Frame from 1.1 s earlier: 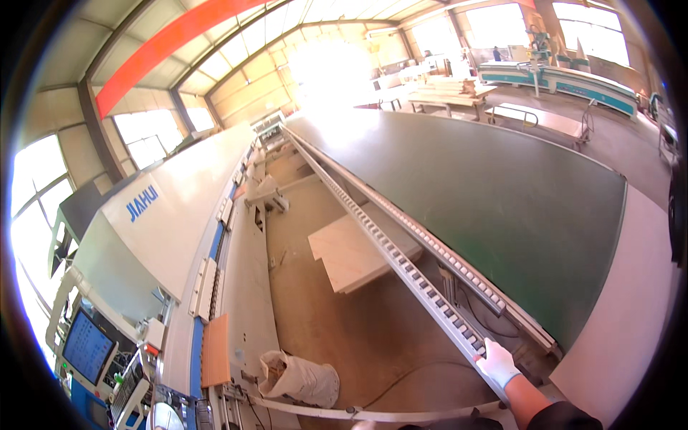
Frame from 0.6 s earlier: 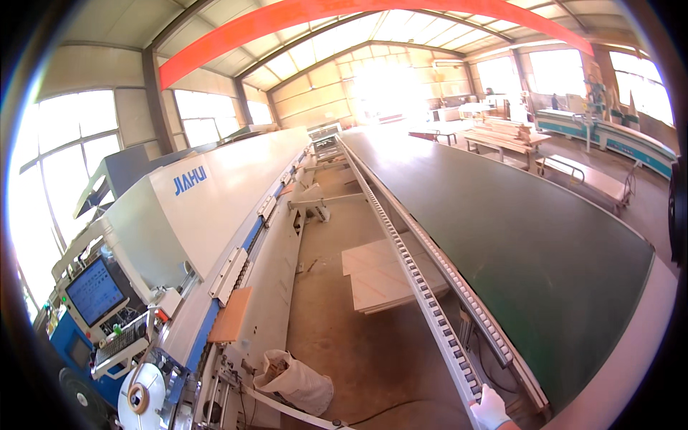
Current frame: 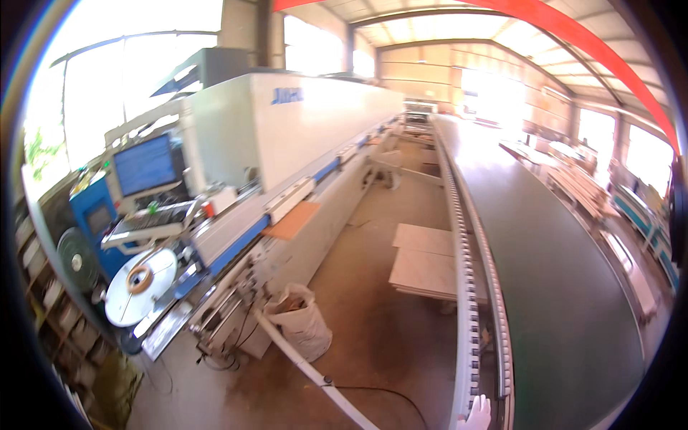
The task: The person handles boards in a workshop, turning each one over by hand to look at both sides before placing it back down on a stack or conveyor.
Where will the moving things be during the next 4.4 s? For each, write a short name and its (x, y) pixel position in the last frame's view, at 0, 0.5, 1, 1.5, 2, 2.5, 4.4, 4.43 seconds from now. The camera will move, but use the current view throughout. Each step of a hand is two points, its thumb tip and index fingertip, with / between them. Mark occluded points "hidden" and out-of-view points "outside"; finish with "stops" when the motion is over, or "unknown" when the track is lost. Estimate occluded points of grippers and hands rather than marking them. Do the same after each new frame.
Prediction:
right hand: (465, 419)/(479, 400) outside outside outside outside outside outside outside

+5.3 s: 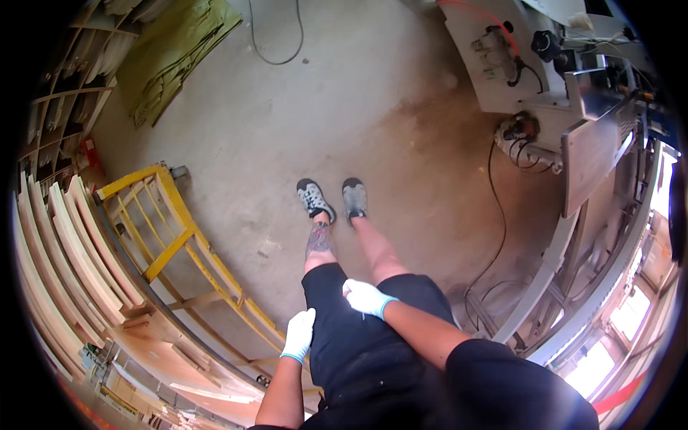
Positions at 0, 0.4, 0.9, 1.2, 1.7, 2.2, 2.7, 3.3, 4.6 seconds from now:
left hand: (311, 309)/(313, 318) (277, 298)/(279, 303) (183, 182)/(194, 184) (165, 120)/(174, 126) (165, 24)/(172, 29) outside outside unknown
right hand: (347, 286)/(346, 286) (354, 222)/(355, 225) (360, 131)/(357, 131) outside unknown

